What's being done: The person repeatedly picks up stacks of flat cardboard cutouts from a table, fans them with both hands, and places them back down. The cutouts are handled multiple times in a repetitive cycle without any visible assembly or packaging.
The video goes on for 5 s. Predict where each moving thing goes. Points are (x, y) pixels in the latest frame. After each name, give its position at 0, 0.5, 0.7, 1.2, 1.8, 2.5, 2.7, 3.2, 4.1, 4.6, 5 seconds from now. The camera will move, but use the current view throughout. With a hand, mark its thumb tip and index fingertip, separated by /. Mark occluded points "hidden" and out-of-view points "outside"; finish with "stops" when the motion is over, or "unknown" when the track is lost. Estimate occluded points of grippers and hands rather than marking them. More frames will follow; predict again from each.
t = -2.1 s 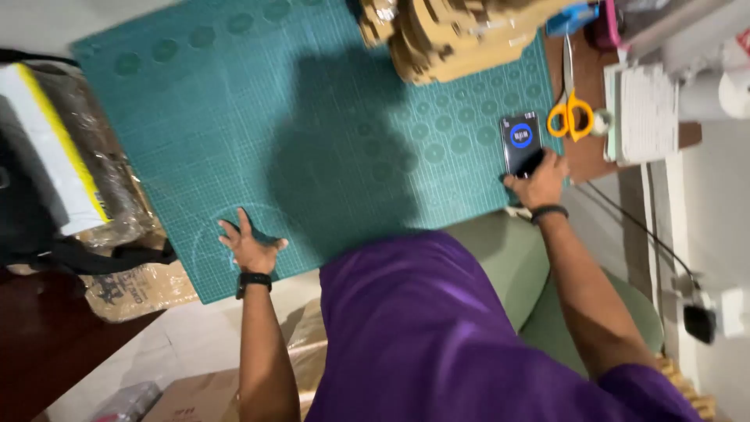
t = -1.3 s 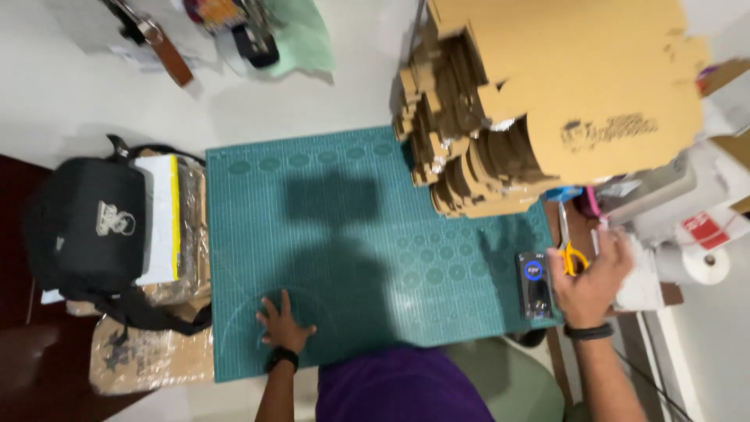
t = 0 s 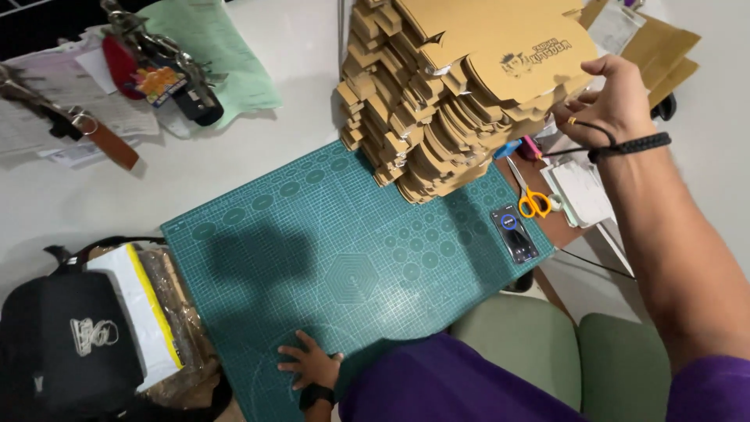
stack of flat cardboard cutouts: (498, 29) (498, 28) (541, 20) (436, 149) (337, 306) (357, 310) (389, 307) (391, 288) (395, 292) (405, 274) (409, 269)
left hand: (343, 354)/(296, 335) (348, 353)/(298, 331) (346, 356)/(300, 334) (199, 287)/(245, 249) (344, 323)/(304, 309) (366, 317)/(322, 301) (364, 317)/(325, 305) (366, 311)/(329, 296) (357, 327)/(334, 318) (387, 305)/(363, 304) (391, 309)/(375, 310)
right hand: (590, 76)/(604, 87) (558, 32)/(555, 25) (596, 14)/outside (587, 175)/(556, 129) (384, 293)/(363, 263) (396, 318)/(381, 294) (462, 259)/(447, 230) (424, 301)/(437, 273) (430, 296)/(437, 273) (446, 272)/(452, 268) (449, 281)/(455, 275)

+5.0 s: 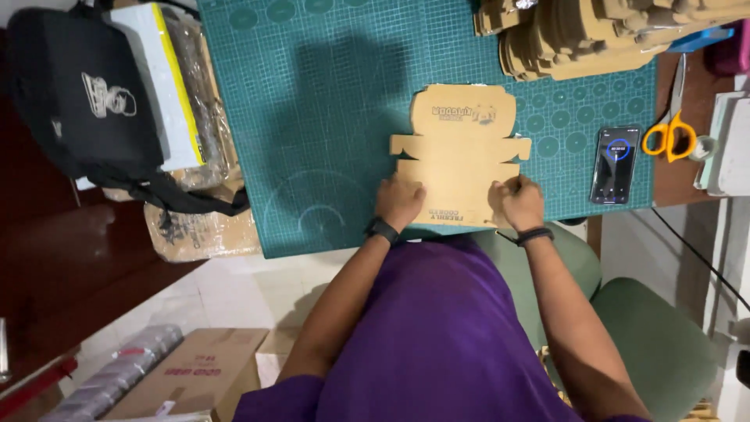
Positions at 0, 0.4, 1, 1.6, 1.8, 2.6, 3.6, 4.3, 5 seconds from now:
stack of flat cardboard cutouts: (459, 156) (458, 156) (473, 160) (473, 162) (474, 163) (430, 193) (420, 254) (411, 293) (393, 308)
left hand: (421, 189)/(405, 183) (421, 180)/(400, 173) (442, 163)/(438, 164) (453, 162)/(428, 162) (441, 140)/(424, 153) (345, 198)/(364, 176) (325, 208)/(356, 192) (411, 183)/(353, 180) (349, 270)/(330, 202)
right hand: (498, 186)/(509, 182) (494, 186)/(507, 185) (517, 174)/(528, 182) (501, 186)/(514, 189) (512, 186)/(527, 188) (594, 159)/(550, 122) (458, 179)/(431, 170) (404, 230)/(401, 224) (456, 335)/(416, 209)

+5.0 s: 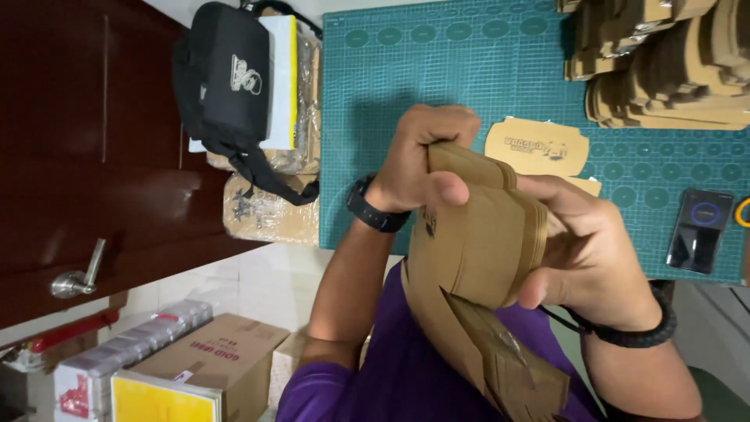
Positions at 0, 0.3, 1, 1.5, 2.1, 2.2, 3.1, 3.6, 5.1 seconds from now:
stack of flat cardboard cutouts: (475, 258) (471, 264) (469, 264) (481, 262) (461, 255) (458, 257) (444, 269) (449, 272) (465, 267)
left hand: (460, 192)/(435, 157) (437, 197)/(424, 161) (424, 191)/(422, 154) (451, 176)/(435, 141) (441, 174)/(424, 142) (438, 177)/(422, 142) (435, 192)/(414, 151) (426, 198)/(411, 149) (440, 185)/(421, 145)
right hand: (532, 296)/(508, 182) (517, 309)/(495, 189) (514, 304)/(491, 180) (509, 310)/(536, 238) (500, 284)/(526, 238) (495, 286)/(527, 242) (485, 312)/(530, 269) (487, 300)/(529, 266) (505, 273)/(540, 212)

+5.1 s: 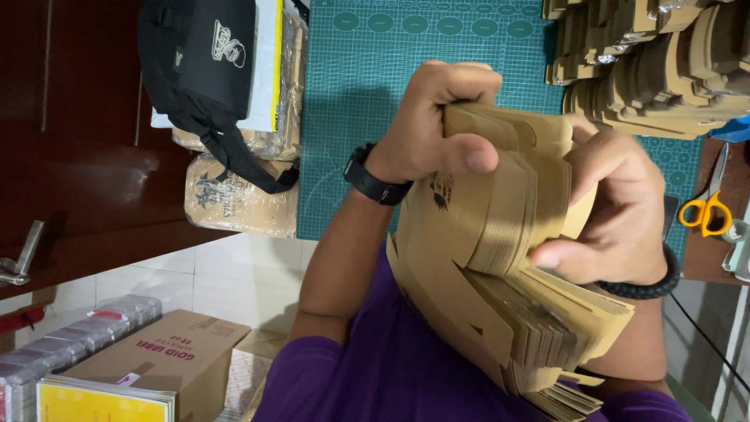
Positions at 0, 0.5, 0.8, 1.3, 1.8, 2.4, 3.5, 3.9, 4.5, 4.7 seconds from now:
left hand: (492, 158)/(451, 122) (497, 159)/(454, 122) (491, 164)/(449, 122) (473, 167)/(445, 126) (481, 161)/(450, 124) (489, 154)/(455, 122) (505, 163)/(460, 128) (509, 163)/(465, 132) (487, 163)/(452, 129) (501, 154)/(461, 127)
right hand: (537, 253)/(573, 193) (534, 280)/(565, 210) (533, 277)/(562, 212) (546, 247)/(588, 170) (542, 290)/(565, 202) (555, 224)/(566, 186) (547, 230)/(581, 169) (523, 284)/(566, 200) (522, 242)/(605, 148) (545, 203)/(541, 195)

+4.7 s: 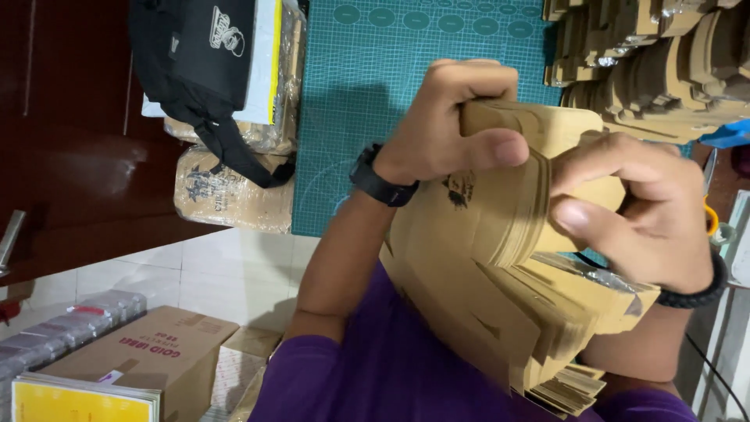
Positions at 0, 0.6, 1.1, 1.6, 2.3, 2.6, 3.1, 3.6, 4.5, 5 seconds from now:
stack of flat cardboard cutouts: (504, 240) (498, 243) (496, 242) (497, 238) (497, 241) (494, 242) (500, 241) (501, 242) (478, 228) (274, 245)
left hand: (521, 149)/(474, 122) (514, 124)/(469, 124) (502, 118)/(464, 120) (497, 104)/(467, 122) (511, 105)/(467, 117) (506, 106)/(466, 118) (505, 109)/(475, 124) (502, 108)/(470, 121) (445, 120)/(495, 53) (171, 214)/(198, 223)
right hand: (555, 201)/(551, 193) (524, 253)/(560, 190) (523, 244)/(553, 185) (533, 231)/(591, 157) (549, 269)/(556, 189) (514, 256)/(553, 186) (523, 251)/(555, 194) (522, 250)/(558, 196) (503, 165)/(502, 125) (516, 100)/(509, 86)

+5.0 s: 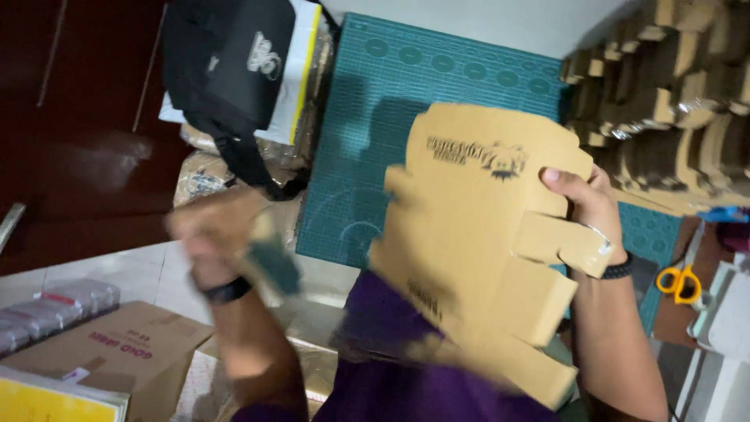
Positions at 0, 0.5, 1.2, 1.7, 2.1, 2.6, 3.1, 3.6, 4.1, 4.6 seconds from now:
stack of flat cardboard cutouts: (299, 287) (261, 355) (314, 201) (525, 240) (500, 232) (506, 231) (508, 229) (504, 231) (515, 233) (550, 250)
stack of flat cardboard cutouts: (492, 240) (404, 96) (387, 89) stops
left hand: (206, 252)/(225, 257) (100, 358)/(139, 365) (301, 167)/(270, 182) (602, 204)/(612, 157) (444, 287)/(452, 226) (430, 264)/(431, 249) (459, 265)/(435, 236) (491, 228)/(463, 223) (504, 219)/(479, 213) (514, 245)/(512, 217)
right hand: (547, 176)/(539, 158) (449, 52)/(437, 38) (434, 180)/(409, 152) (536, 278)/(541, 289) (535, 269)/(541, 279) (518, 315)/(536, 268) (514, 302)/(552, 265) (529, 263)/(529, 263) (557, 260)/(552, 259) (611, 211)/(595, 198)

